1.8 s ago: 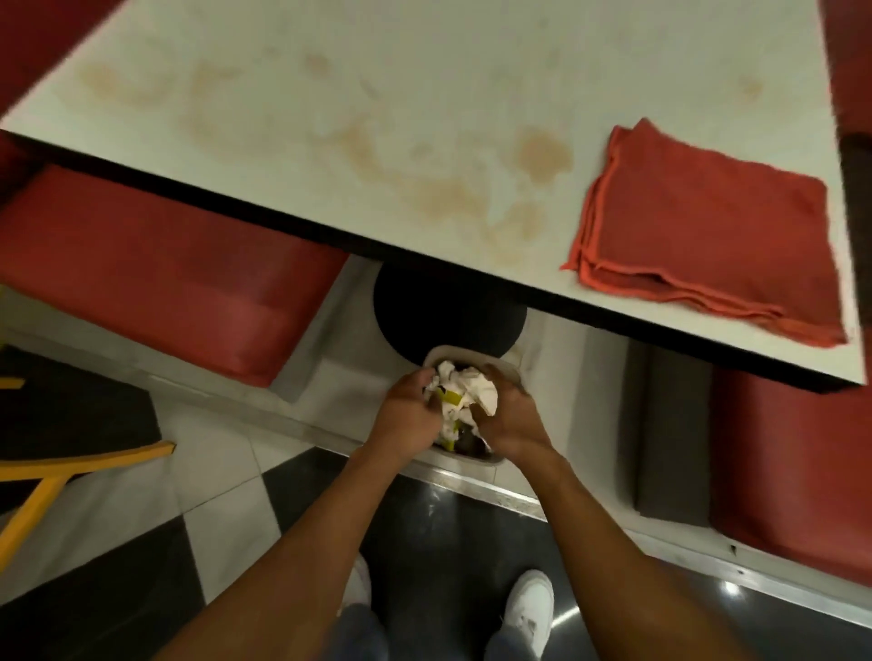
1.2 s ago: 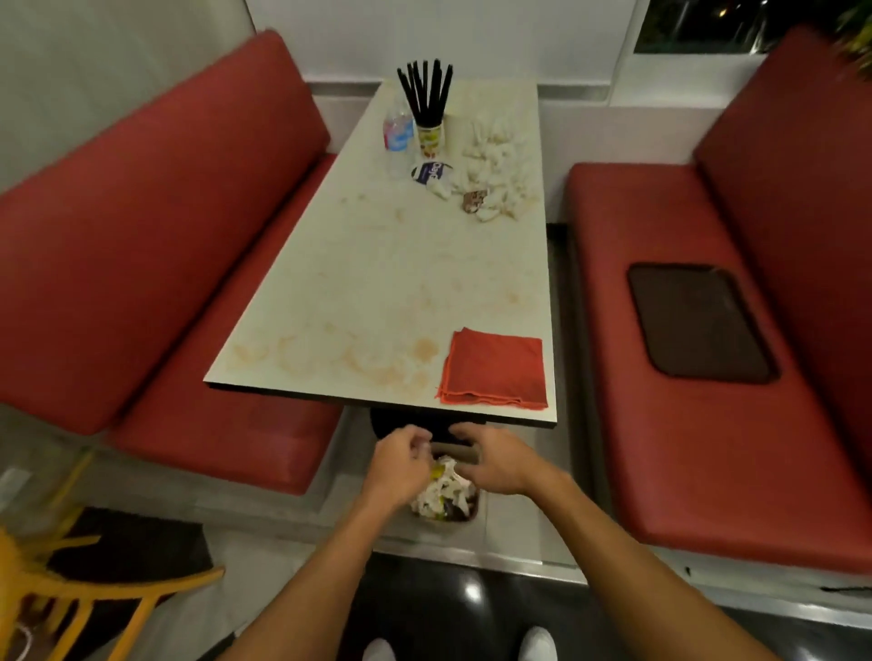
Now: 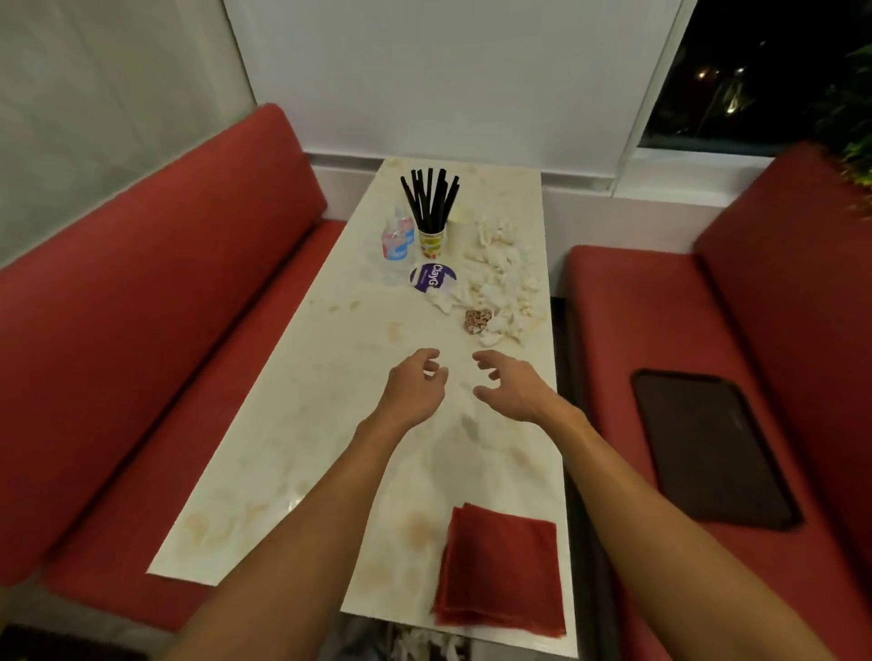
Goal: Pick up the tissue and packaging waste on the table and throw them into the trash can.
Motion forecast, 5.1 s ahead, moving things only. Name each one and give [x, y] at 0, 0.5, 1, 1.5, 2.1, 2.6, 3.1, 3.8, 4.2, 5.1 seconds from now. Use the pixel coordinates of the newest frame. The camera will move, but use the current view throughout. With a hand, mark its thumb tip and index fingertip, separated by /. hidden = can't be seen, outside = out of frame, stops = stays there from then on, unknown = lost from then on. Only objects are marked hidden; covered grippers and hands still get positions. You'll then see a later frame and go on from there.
brown patterned wrapper: [477, 320] [477, 320] [471, 320] [446, 322] [447, 335] [447, 342] [441, 341] [435, 337] [431, 368] hidden
crumpled white tissue: [496, 331] [496, 331] [496, 331] [496, 331] [496, 334] [505, 346] [515, 312] [523, 316] [503, 356] [518, 556]
left hand: [441, 365]/[436, 351] [443, 318]/[444, 313] [449, 312]/[446, 311] [438, 300]/[439, 306] [439, 312]/[448, 314] [440, 320]/[449, 322] [436, 318]/[445, 318] [429, 311]/[439, 313] [436, 341]/[447, 348] [451, 559]/[480, 577]
right hand: [473, 388]/[474, 355] [481, 333]/[488, 314] [486, 322]/[477, 308] [437, 324]/[444, 312] [477, 330]/[495, 319] [498, 348]/[498, 335] [489, 300]/[510, 299] [516, 309]/[504, 297] [481, 353]/[480, 352] [507, 589]/[505, 582]

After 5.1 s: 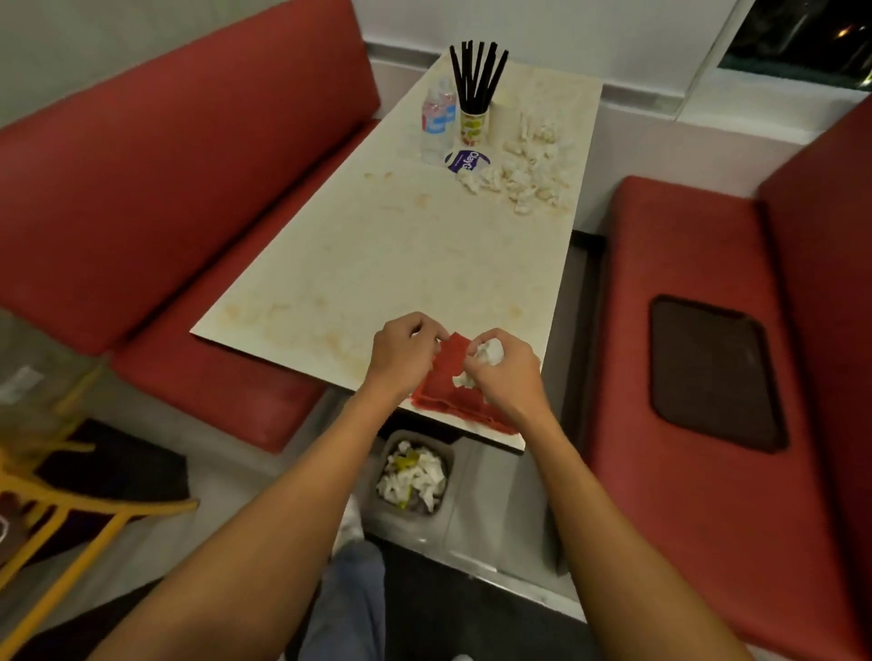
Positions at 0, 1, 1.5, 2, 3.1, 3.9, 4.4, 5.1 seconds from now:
crumpled white tissue: [488, 353] [431, 477] [436, 465] [417, 461] hidden hidden hidden hidden
left hand: [428, 330]/[449, 343] [377, 466]/[383, 454] [418, 474]/[402, 445] [409, 483]/[401, 449] [375, 465]/[389, 461] [417, 298]/[431, 294] [469, 205]/[476, 202] [462, 171]/[459, 170]
right hand: [470, 361]/[469, 353] [419, 481]/[425, 471] [427, 470]/[432, 457] [415, 465]/[422, 450] [392, 480]/[401, 472] [449, 306]/[455, 316] [502, 210]/[505, 216] [488, 179]/[493, 158]

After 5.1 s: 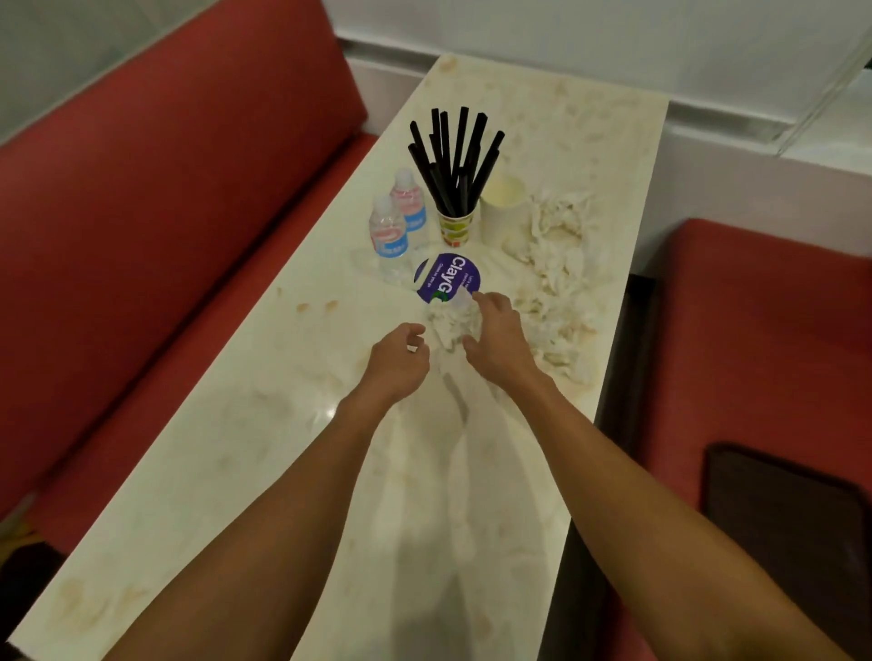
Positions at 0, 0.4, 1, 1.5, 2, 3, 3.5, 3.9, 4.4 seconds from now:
crumpled white tissue clump: [450, 323] [447, 334] [422, 356] [374, 359] [397, 357] [416, 375] [431, 383] [445, 381] [454, 372]
crumpled white tissue wad: [561, 353] [561, 353] [561, 353] [561, 353] [561, 353] [561, 353] [561, 353] [556, 382] [565, 355]
left hand: [421, 343]/[422, 328] [422, 335]/[425, 323] [407, 337]/[432, 348] [391, 343]/[388, 356] [388, 354]/[390, 345] [431, 374]/[441, 374] [461, 377]/[449, 378] [473, 381]/[465, 376] [480, 372]/[473, 366]
right hand: [465, 340]/[478, 298] [480, 346]/[469, 336] [443, 376]/[435, 354] [440, 349]/[454, 303] [435, 361]/[428, 351] [506, 411]/[483, 381] [509, 404]/[510, 367] [553, 378]/[549, 372] [530, 348]/[555, 352]

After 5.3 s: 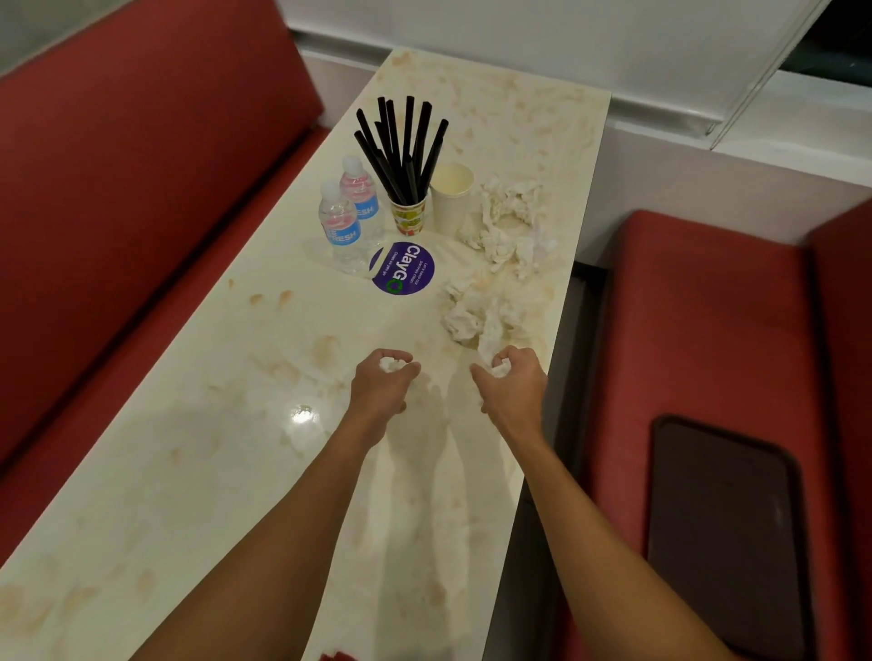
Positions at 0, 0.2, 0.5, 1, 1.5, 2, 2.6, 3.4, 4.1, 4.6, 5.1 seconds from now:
crumpled white tissue clump: [392, 364] [384, 367] [373, 365] [345, 395] [270, 552] outside outside [342, 638] [324, 647] hidden hidden
crumpled white tissue wad: [497, 363] [497, 362] [482, 352] [462, 374] [393, 576] outside outside [366, 654] [351, 631] hidden hidden
left hand: [417, 362]/[412, 357] [408, 366]/[403, 361] [398, 364]/[392, 359] [370, 395]/[366, 388] [295, 566]/[305, 559] outside outside [349, 660]/[341, 617] [318, 660]/[325, 628] outside/[310, 647] outside
right hand: [469, 361]/[488, 364] [488, 371]/[487, 361] [450, 342]/[463, 346] [452, 382]/[446, 357] [359, 586]/[354, 586] outside outside [359, 658]/[362, 640] [342, 635]/[355, 610] outside/[347, 626] outside

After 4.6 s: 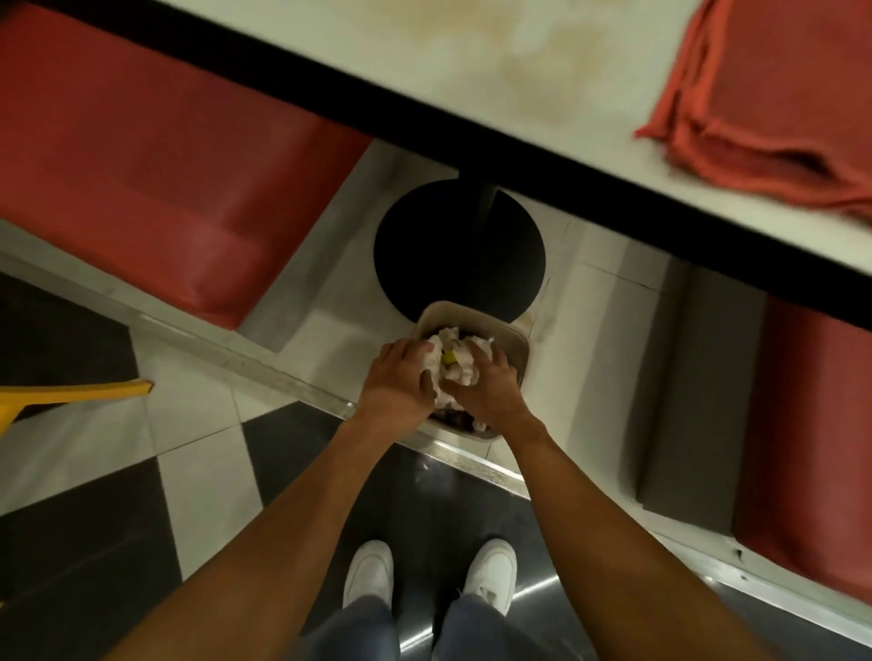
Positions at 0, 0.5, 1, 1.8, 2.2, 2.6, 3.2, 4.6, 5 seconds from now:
left hand: [428, 373]/[428, 345] [436, 397]/[453, 363] [670, 233]/[719, 246] outside outside outside outside outside outside
right hand: [439, 374]/[468, 335] [509, 437]/[527, 389] outside/[807, 356] outside outside outside outside outside outside

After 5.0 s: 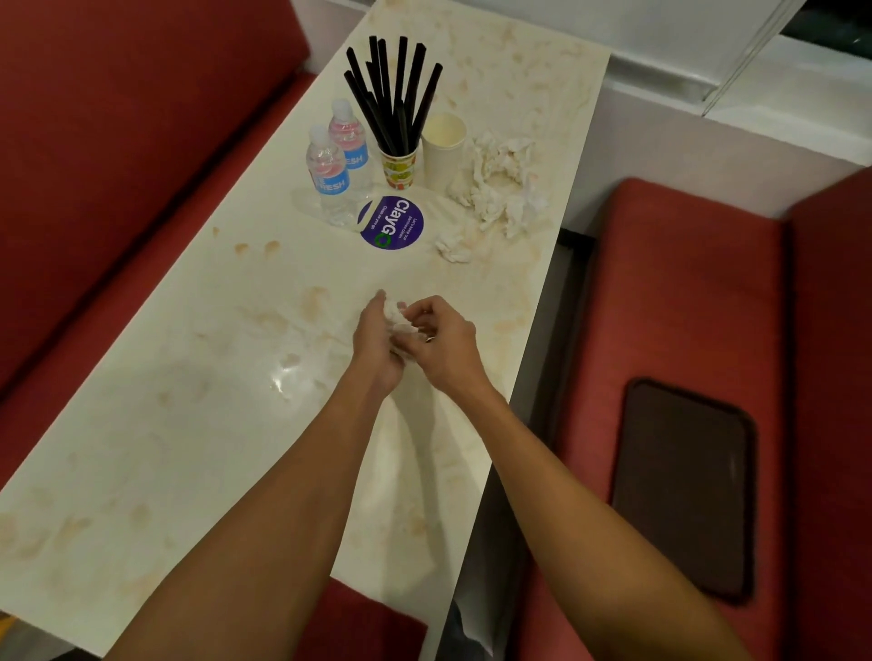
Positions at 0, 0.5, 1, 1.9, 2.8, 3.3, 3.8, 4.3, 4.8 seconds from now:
stained white tissue bunch: [401, 323] [396, 339] [397, 288] [444, 279] [440, 262] [439, 269] [427, 280] [419, 269] [424, 270]
large bunch of white tissues: [499, 195] [499, 195] [499, 195] [499, 195] [485, 202] [492, 234] [485, 247] [461, 218] [469, 234]
left hand: [390, 296]/[405, 313] [392, 335]/[401, 322] [406, 246]/[397, 264] [443, 250]/[440, 261] [434, 236]/[430, 237] [438, 241]/[433, 249] [428, 256]/[427, 262] [413, 244]/[413, 251] [423, 242]/[422, 253]
right hand: [399, 334]/[409, 322] [415, 350]/[403, 323] [449, 263]/[437, 236] [457, 256]/[458, 247] [467, 212]/[481, 214] [485, 250]/[494, 217] [483, 256]/[486, 234] [451, 221]/[455, 194] [463, 243]/[470, 236]

